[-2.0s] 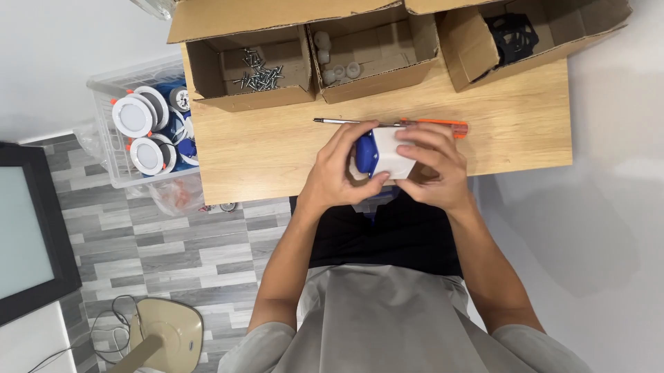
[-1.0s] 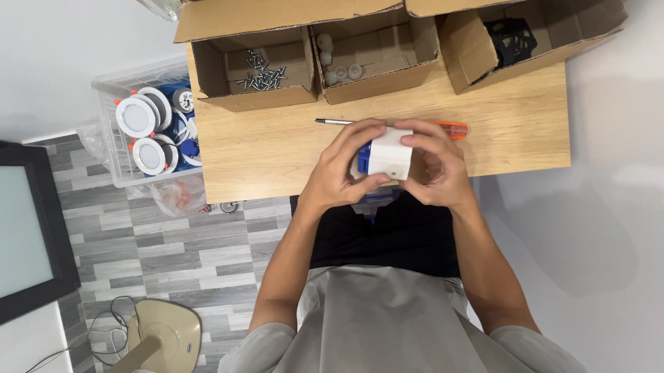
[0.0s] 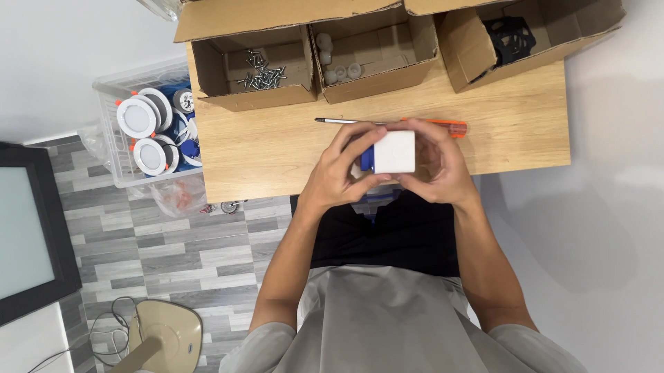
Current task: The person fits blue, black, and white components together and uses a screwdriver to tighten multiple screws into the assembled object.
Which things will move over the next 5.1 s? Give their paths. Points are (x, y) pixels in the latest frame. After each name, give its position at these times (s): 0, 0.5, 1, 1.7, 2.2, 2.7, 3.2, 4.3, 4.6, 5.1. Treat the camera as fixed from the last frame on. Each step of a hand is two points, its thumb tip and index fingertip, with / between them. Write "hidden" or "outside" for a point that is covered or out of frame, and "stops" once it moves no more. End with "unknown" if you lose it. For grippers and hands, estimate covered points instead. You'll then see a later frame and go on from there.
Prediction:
assembled white and blue socket box: (390, 152) (395, 148) (384, 152) (200, 210) (176, 155) (210, 133) hidden hidden hidden hidden
blue socket cover with black core: hidden hidden hidden hidden hidden hidden hidden outside outside (346, 169)
orange-handled screwdriver: (405, 124) (405, 124) (405, 124) (405, 124) (405, 124) (405, 124) (405, 124) (405, 124) (405, 124) (390, 131)
left hand: (389, 177)/(384, 129) (391, 185)/(385, 134) (402, 191)/(381, 124) (179, 241)/(172, 196) (148, 156)/(163, 147) (168, 124)/(178, 128) outside outside (298, 8)/outside (367, 180)/(336, 161)
right hand: (391, 177)/(408, 119) (402, 170)/(410, 117) (381, 187)/(403, 134) (370, 192)/(364, 163) (372, 189)/(365, 172) (371, 195)/(363, 179) (382, 192)/(378, 181) (384, 182)/(381, 171) (384, 180)/(380, 168) (401, 138)/(395, 132)

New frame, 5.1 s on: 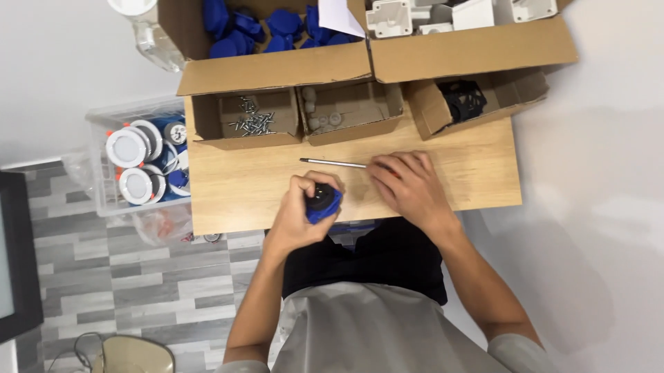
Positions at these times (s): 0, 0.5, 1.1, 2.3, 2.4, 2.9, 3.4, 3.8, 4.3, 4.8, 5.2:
blue socket cover with black core: (324, 202) (342, 197) (353, 193) (355, 192) (355, 192) (355, 195) (352, 193) stops
black rubber gasket: hidden hidden hidden hidden (473, 94) (459, 151) (369, 198) (355, 199) (353, 187) stops
orange-handled screwdriver: (365, 167) (350, 146) (355, 146) stops
left hand: (343, 211)/(315, 195) (355, 212)/(335, 192) (372, 218)/(343, 185) (373, 219)/(349, 178) (373, 220)/(349, 178) (373, 226)/(348, 176) (334, 199)/(344, 190) (344, 203)/(344, 202) (346, 191)/(349, 194) (345, 195)/(350, 196) (350, 196)/(351, 195)
right hand: (373, 175)/(368, 170) (361, 154)/(355, 155) (457, 98)/(458, 99) (473, 81)/(476, 83) (479, 77)/(482, 79) (493, 146)/(506, 144) (386, 193)/(385, 187) (380, 194)/(375, 179) (365, 190)/(362, 188) stops

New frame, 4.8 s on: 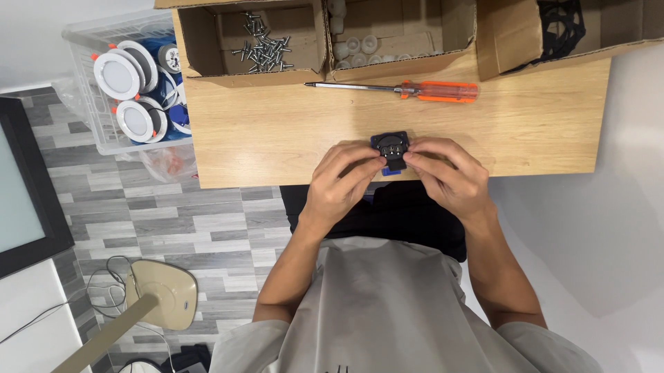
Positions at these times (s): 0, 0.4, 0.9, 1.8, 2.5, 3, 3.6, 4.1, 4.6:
blue socket cover with black core: (391, 151) (391, 152) (390, 152) (390, 155) (391, 157) (390, 158) (391, 160) (398, 164) (407, 174)
black rubber gasket: (392, 150) (391, 150) (390, 151) (390, 157) (391, 160) (390, 160) (391, 163) (397, 168) (407, 178)
left hand: (379, 158)/(386, 160) (384, 160)/(387, 159) (390, 171)/(385, 157) (372, 169)/(376, 172) (390, 179)/(376, 171) (392, 179)/(374, 164) (392, 183)/(371, 168) (398, 181)/(386, 170) (391, 176)/(398, 156)
right hand: (408, 153)/(403, 153) (404, 150)/(399, 150) (402, 152)/(400, 149) (410, 161)/(401, 165) (410, 166)/(405, 166) (409, 168)/(403, 169) (423, 150)/(415, 147) (415, 153)/(413, 149) (425, 165)/(424, 158)

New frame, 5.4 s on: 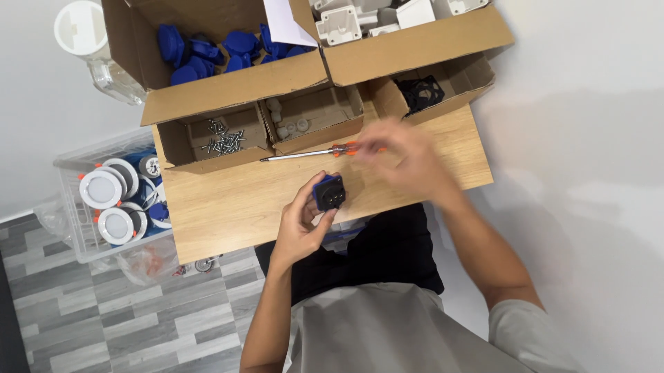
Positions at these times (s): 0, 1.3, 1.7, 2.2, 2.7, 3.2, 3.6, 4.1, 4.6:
blue socket cover with black core: (329, 192) (324, 188) (313, 189) (281, 205) (314, 200) (326, 200) stops
black rubber gasket: (330, 194) (327, 188) (316, 190) (288, 203) hidden hidden hidden hidden hidden
white plastic socket housing: (466, 4) hidden (416, 53) (329, 194) stops
left hand: (334, 213)/(325, 172) (328, 208)/(318, 173) (313, 207)/(305, 179) (296, 222)/(267, 192) (325, 219)/(311, 191) (331, 214)/(323, 192) (333, 215)/(325, 192) (335, 212)/(327, 192) (335, 212)/(333, 200)

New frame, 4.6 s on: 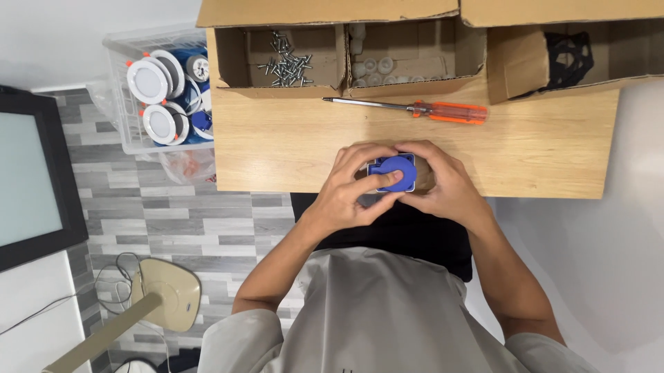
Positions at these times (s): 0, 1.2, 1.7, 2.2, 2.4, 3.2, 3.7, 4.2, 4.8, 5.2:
blue socket cover with black core: (394, 173) (395, 182) (394, 180) (392, 178) (392, 180) (394, 180) (399, 187) (398, 192) (399, 201) (394, 203)
white plastic socket housing: (403, 173) (394, 191) (394, 189) (394, 183) (392, 185) (393, 183) (401, 186) stops
small white threaded plug: hidden hidden (372, 51) (438, 129) (448, 165) (437, 184) (428, 189) (430, 193) (433, 198) (427, 205)
left hand: (401, 192)/(403, 178) (395, 205)/(398, 178) (388, 199)/(398, 176) (397, 211)/(399, 174) (388, 205)/(409, 176) (407, 200)/(401, 159) (416, 205)/(399, 164) (417, 209)/(397, 170) (420, 214)/(399, 182) (414, 217)/(396, 185)
right hand: (389, 191)/(398, 146) (362, 60)/(361, 44) (372, 56)/(363, 53) (432, 143)/(435, 118) (444, 175)/(452, 157) (440, 191)/(444, 176) (430, 194)/(436, 182) (429, 196)/(434, 186) (435, 218)/(447, 182) (426, 204)/(430, 198)

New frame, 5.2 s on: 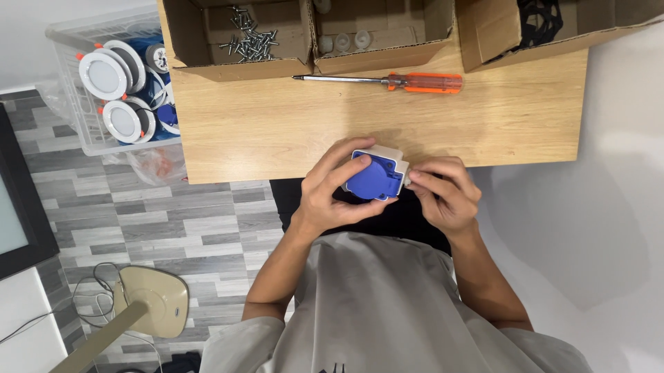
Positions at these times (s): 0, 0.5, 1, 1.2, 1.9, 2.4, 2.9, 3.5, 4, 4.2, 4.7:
blue socket cover with black core: (373, 177) (386, 180) (373, 176) (373, 179) (369, 179) (368, 181) (371, 184) (373, 182) (367, 152) stops
white plastic socket housing: (384, 161) (391, 161) (375, 175) (375, 177) (372, 176) (373, 170) (375, 172) (378, 162) (368, 158) stops
orange-handled screwdriver: (382, 81) (382, 81) (382, 81) (382, 81) (382, 81) (382, 81) (382, 81) (382, 81) (380, 83) (382, 83) (416, 92)
left hand: (396, 190)/(374, 157) (401, 193)/(385, 163) (392, 197)/(376, 154) (391, 199)/(375, 156) (388, 204)/(371, 157) (386, 202)/(366, 160) (391, 203)/(369, 166) (395, 196)/(369, 166) (387, 168)/(359, 131) (388, 169)/(362, 132) (391, 172)/(364, 134)
right hand: (407, 177)/(410, 171) (422, 178)/(415, 171) (402, 196)/(406, 176) (400, 200)/(408, 180) (402, 204)/(410, 170) (401, 184)/(399, 172) (402, 196)/(404, 162) (413, 174)/(402, 161) (420, 99)/(431, 75) (420, 95)/(426, 74) (471, 100)/(497, 82)

